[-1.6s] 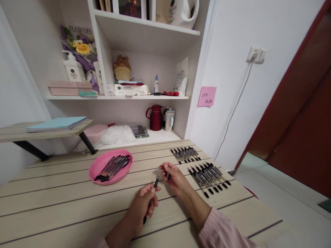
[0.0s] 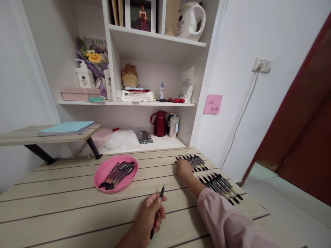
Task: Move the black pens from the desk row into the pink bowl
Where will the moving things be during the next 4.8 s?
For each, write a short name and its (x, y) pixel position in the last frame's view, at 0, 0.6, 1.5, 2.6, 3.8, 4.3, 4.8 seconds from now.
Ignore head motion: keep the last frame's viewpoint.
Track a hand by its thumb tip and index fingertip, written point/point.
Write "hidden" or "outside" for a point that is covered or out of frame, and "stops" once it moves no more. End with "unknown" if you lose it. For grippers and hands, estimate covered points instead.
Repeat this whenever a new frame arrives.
black pen: (158, 209) (157, 210) (158, 211) (158, 210) (157, 209) (154, 191) (178, 168)
left hand: (162, 196)/(165, 199) (163, 198)/(165, 199) (163, 198)/(165, 198) (162, 198)/(165, 200) (155, 192)/(158, 191) (151, 189)/(153, 184) (155, 192)/(158, 189)
right hand: (180, 166)/(179, 164) (189, 163)/(186, 163) (185, 170)/(182, 170) (181, 167)/(184, 167) (185, 170)/(185, 172) (162, 203)/(160, 207) (182, 173)/(182, 173)

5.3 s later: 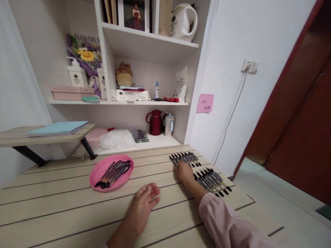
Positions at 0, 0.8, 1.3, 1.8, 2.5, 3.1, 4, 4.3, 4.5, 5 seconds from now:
black pen: hidden hidden hidden hidden hidden (148, 182) (170, 204) (168, 208) stops
black pen cap: hidden hidden hidden hidden hidden (155, 164) (175, 182) (182, 183) (176, 178) (176, 180)
right hand: (178, 169)/(179, 168) (162, 202)/(164, 204) (180, 171)/(181, 170) (179, 169)/(179, 168) (164, 196)/(164, 197) (164, 181)/(160, 188) (177, 171)/(173, 178) (179, 171)/(178, 174) (171, 177)/(171, 183) (168, 179)/(170, 184)

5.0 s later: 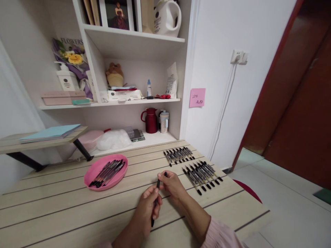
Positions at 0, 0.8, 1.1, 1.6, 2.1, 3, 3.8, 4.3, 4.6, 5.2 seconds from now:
black pen: (156, 201) (155, 200) (156, 201) (157, 202) (157, 204) (150, 196) stops
black pen cap: (166, 174) (166, 173) (167, 174) (171, 172) (174, 171) (165, 177) (163, 155) (164, 158) stops
small silver pen tip cone: hidden hidden hidden (163, 175) (165, 172) (156, 180) (156, 185) stops
left hand: (160, 188)/(162, 189) (159, 188)/(162, 190) (160, 188)/(161, 191) (160, 189)/(164, 191) (161, 191)/(161, 189) (158, 182)/(156, 185) (156, 183)/(154, 185) stops
right hand: (158, 174)/(160, 179) (159, 173)/(159, 177) (159, 174)/(159, 177) (163, 170)/(162, 174) (166, 169)/(165, 170) (157, 181)/(158, 178) (164, 158)/(164, 156) (167, 153)/(169, 153) (170, 163)/(173, 162) (171, 163)/(175, 162)

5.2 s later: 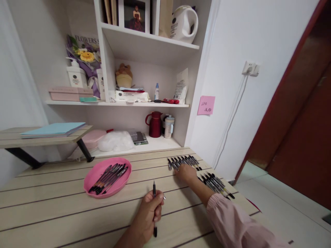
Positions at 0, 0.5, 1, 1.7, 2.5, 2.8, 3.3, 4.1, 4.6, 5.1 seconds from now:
black pen: (155, 209) (155, 209) (155, 208) (152, 207) (153, 207) (154, 207) (154, 207) (167, 171) (169, 166) (169, 166)
small silver pen tip cone: (164, 198) (164, 198) (164, 198) (161, 192) (175, 174) hidden hidden hidden hidden hidden
left hand: (164, 196)/(161, 198) (164, 195)/(162, 199) (164, 195)/(162, 198) (159, 192)/(156, 194) (160, 191)/(160, 188) (161, 192)/(161, 190) (159, 190)/(161, 191) (147, 184)/(151, 181) (150, 185)/(154, 184) (151, 186)/(154, 184)
right hand: (177, 172)/(181, 171) (169, 166)/(173, 166) (172, 166)/(174, 165) (160, 183)/(164, 189) (178, 174)/(177, 177) (176, 172)/(177, 174) (179, 170)/(179, 173) (173, 175)/(172, 175) (173, 173)/(173, 171) (175, 181)/(174, 179)

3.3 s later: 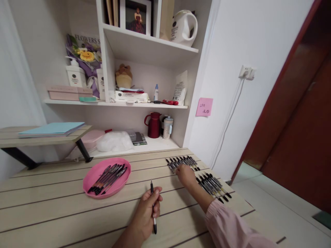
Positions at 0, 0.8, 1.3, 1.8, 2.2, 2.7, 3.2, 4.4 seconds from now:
black pen: (154, 207) (166, 171) (168, 166) stops
left hand: (158, 190)/(160, 191) (146, 185)/(151, 181) (149, 185)/(154, 184) stops
right hand: (178, 171)/(178, 173) (172, 175)/(171, 176) (172, 173)/(172, 171) (174, 181)/(172, 179) (182, 172)/(182, 172) (178, 172)/(179, 172) (178, 172)/(178, 173) (176, 173)/(175, 173)

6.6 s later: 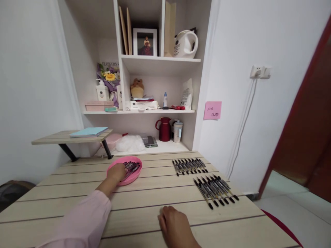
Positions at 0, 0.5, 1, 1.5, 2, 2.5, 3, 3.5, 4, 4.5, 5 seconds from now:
black pen: hidden (169, 199) (169, 201) (168, 208) (168, 209) stops
black pen cap: hidden (172, 181) (174, 185) (196, 170) (196, 184) (201, 190) (208, 198) (208, 198) (208, 198) hidden hidden
small silver pen tip cone: hidden hidden hidden (175, 188) (176, 189) (177, 189) (177, 189) (177, 188) (177, 189) (186, 178) hidden
left hand: (127, 163)/(126, 161) (175, 201)/(170, 206) (175, 192)/(172, 199) (172, 200)/(176, 201) (173, 201)/(177, 203) (173, 201)/(177, 204) (177, 204)/(178, 208) (174, 200)/(177, 207) (174, 200)/(176, 207) (174, 201)/(178, 207) (173, 201)/(179, 207)
right hand: (165, 218)/(163, 221) (170, 171)/(167, 175) (173, 172)/(172, 179) (193, 166)/(193, 167) (199, 191)/(199, 190) (199, 187)/(198, 191) (175, 187)/(178, 193) (179, 186)/(175, 188) (179, 186)/(175, 188) (187, 179)/(185, 177) (210, 206)/(205, 207)

